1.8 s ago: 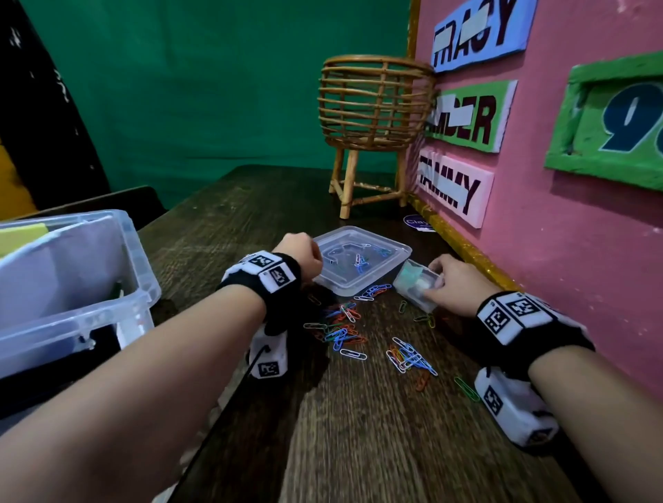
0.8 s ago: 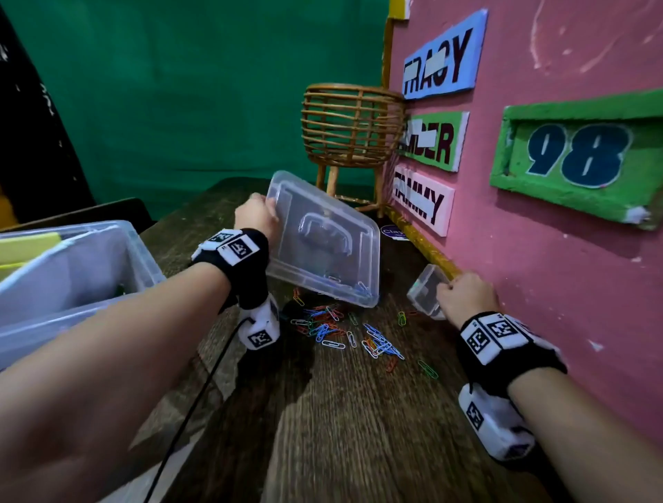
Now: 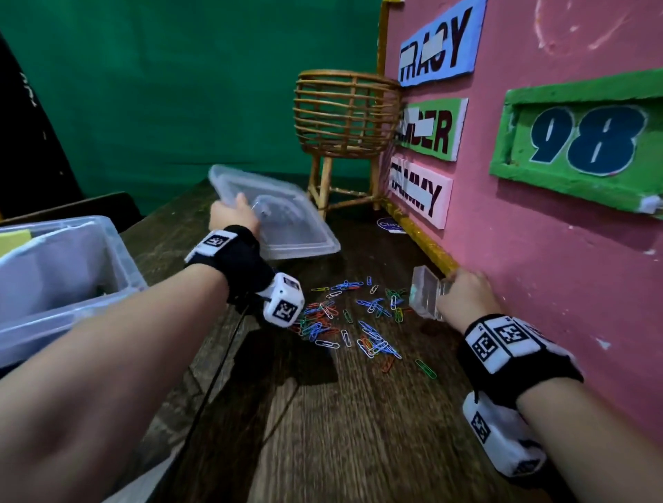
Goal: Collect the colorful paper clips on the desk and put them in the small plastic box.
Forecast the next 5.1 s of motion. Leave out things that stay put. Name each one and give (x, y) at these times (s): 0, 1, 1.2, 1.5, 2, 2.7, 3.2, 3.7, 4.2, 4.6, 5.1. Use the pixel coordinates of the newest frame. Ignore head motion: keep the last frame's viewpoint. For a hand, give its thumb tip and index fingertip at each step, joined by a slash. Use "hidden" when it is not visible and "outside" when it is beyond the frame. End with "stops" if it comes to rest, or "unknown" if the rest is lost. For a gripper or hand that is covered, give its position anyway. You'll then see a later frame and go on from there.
large clear plastic lid: (277, 213) (249, 247) stops
small clear hinged plastic box: (427, 292) (415, 287) (397, 288) (372, 294) (375, 315) (280, 290) (299, 274) (305, 269) (310, 260) (312, 256) (370, 275)
bunch of colorful paper clips: (350, 316) (350, 316) (350, 316) (350, 316) (350, 316) (350, 316) (334, 319) (337, 315) (335, 313) (326, 318) (332, 320)
left hand: (237, 192)/(228, 204) (317, 275)/(301, 280) (349, 249)/(338, 256) (359, 295)/(359, 268) (372, 275)/(361, 277) (269, 268)/(274, 253) (286, 257)/(291, 248) (290, 245)/(294, 242) (295, 237)/(298, 236) (303, 234)/(299, 236) (312, 278)/(283, 282)
right hand: (446, 295)/(452, 281) (425, 297)/(424, 271) (419, 298)/(398, 268) (391, 303)/(365, 264) (392, 309)/(359, 284) (391, 360)/(396, 362) (354, 337)/(393, 310) (372, 322)/(415, 315) (366, 274)/(403, 275) (326, 295)/(330, 298) (392, 278)/(384, 267)

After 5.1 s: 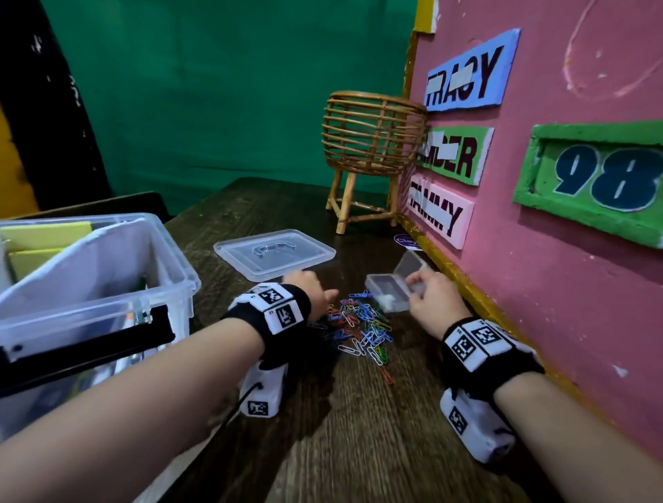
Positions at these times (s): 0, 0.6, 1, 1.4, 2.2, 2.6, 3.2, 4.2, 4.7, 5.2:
small clear hinged plastic box: (393, 288) (423, 284) (410, 286) (419, 286) (420, 295) (419, 296) (412, 307) (396, 319) (400, 301) (394, 313)
bunch of colorful paper clips: (359, 327) (371, 329) (367, 333) (365, 338) (372, 339) (383, 343) (369, 342) (380, 336) (378, 345) (376, 339)
left hand: (337, 286)/(308, 288) (367, 294)/(359, 277) (372, 303)/(377, 295) (340, 301)/(321, 284) (387, 351)/(375, 306) (397, 372)/(415, 333) (368, 354)/(377, 332) (399, 302)/(411, 287) (393, 321)/(372, 285) (393, 287)/(398, 281)
right hand: (415, 293)/(406, 281) (440, 289)/(445, 269) (431, 286)/(433, 271) (433, 293)/(442, 275) (440, 293)/(442, 278) (438, 297)/(437, 281) (439, 302)/(424, 289) (403, 307)/(393, 300) (419, 302)/(408, 283) (408, 309)/(395, 293)

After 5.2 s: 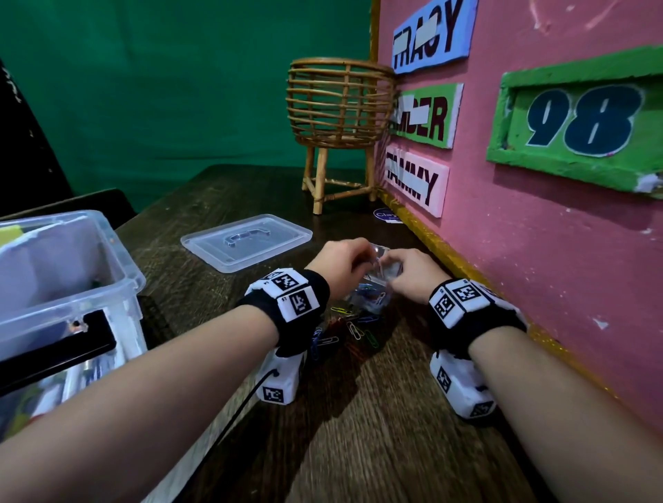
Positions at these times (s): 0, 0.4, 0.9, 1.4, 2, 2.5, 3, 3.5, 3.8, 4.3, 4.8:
small clear hinged plastic box: (373, 289) (376, 283) (374, 284) (382, 274) (394, 271) (396, 270) (379, 264) (373, 281) (377, 277) (403, 260) (399, 265)
bunch of colorful paper clips: (355, 318) (360, 318) (360, 321) (342, 321) (344, 323) (347, 329) (346, 327) (348, 324) (349, 325) (353, 326) (352, 337)
left hand: (369, 263)/(373, 256) (354, 267)/(368, 265) (358, 285)/(382, 277) (314, 291)/(286, 289) (335, 300)/(312, 293) (349, 290)/(345, 285) (372, 278)/(353, 275) (358, 243)/(355, 242) (353, 264)/(366, 261) (347, 259)/(367, 264) (360, 308)/(376, 315)
right hand: (387, 284)/(372, 269) (388, 283)/(374, 266) (383, 285)/(370, 269) (407, 273)/(395, 256) (416, 270)/(411, 252) (417, 270)/(411, 252) (399, 271)/(387, 249) (389, 283)/(372, 266) (394, 280)/(378, 259) (425, 263)/(428, 242) (418, 268)/(421, 248)

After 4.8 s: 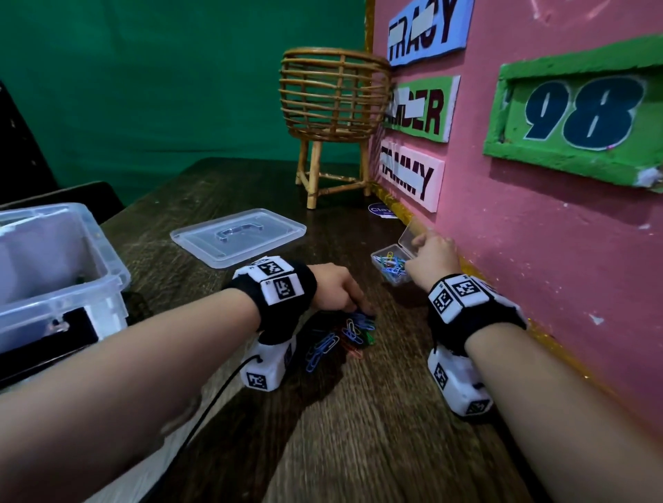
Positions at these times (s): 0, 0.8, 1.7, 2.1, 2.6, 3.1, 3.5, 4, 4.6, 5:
small clear hinged plastic box: (395, 260) (377, 293) (373, 299) (371, 307) (384, 275) (368, 299) (363, 301) (359, 307) stops
bunch of colorful paper clips: (347, 333) (340, 345) (353, 333) (353, 336) (348, 346) (319, 338) (315, 347) (356, 310) stops
left hand: (355, 304)/(372, 311) (336, 341)/(352, 330) (361, 291)/(357, 283) (378, 299)/(386, 294) (389, 344)/(399, 327) (321, 376)/(345, 326) (309, 347)/(321, 335) (357, 294)/(367, 279) (347, 295)/(347, 289) (351, 288)/(358, 284)
right hand: (414, 263)/(416, 243) (400, 290)/(378, 279) (389, 296)/(366, 281) (386, 299)/(366, 281) (400, 280)/(379, 271) (391, 297)/(365, 281) (388, 300)/(362, 283) (384, 299)/(360, 279) (385, 303)/(361, 289) (369, 298)/(360, 286)

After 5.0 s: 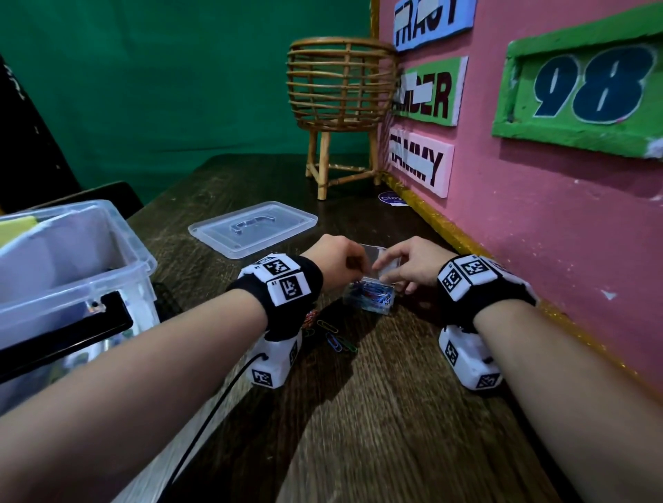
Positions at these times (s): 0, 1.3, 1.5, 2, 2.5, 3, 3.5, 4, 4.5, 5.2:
left hand: (362, 273)/(370, 268) (311, 325)/(316, 321) (314, 317)/(318, 315) (369, 252)/(375, 247) (353, 263)/(361, 259) (327, 286)/(337, 287) (317, 307)/(292, 300) (332, 339)/(328, 309) (339, 323)/(337, 316) (378, 274)/(379, 268)
right hand: (381, 283)/(371, 271) (379, 280)/(369, 272) (379, 277)/(371, 272) (382, 290)/(370, 273) (381, 273)/(374, 274) (382, 273)/(376, 272) (386, 279)/(379, 280) (388, 277)/(382, 275) (366, 298)/(367, 289) (392, 275)/(376, 271)

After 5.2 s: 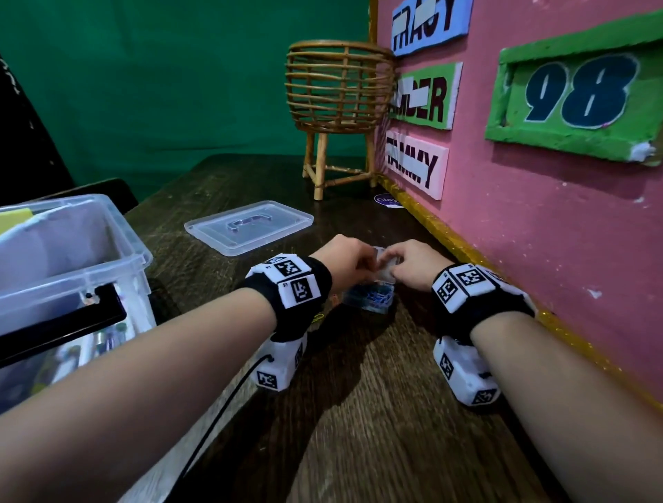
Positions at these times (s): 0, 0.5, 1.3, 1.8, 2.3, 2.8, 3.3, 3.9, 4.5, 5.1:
left hand: (373, 272)/(373, 267) (359, 269)/(364, 269) (312, 328)/(315, 316) (315, 328)/(312, 329) (332, 325)/(323, 317) (344, 305)/(328, 309) (344, 314)/(329, 313) (342, 301)/(342, 298) (364, 238)/(356, 242) (368, 281)/(360, 269)
right hand: (386, 273)/(370, 269) (380, 282)/(372, 273) (381, 274)/(373, 271) (385, 274)/(373, 275) (389, 267)/(375, 273) (390, 267)/(375, 273) (375, 285)/(375, 284) (372, 265)/(370, 268) (367, 252)/(375, 266) (361, 301)/(362, 276)

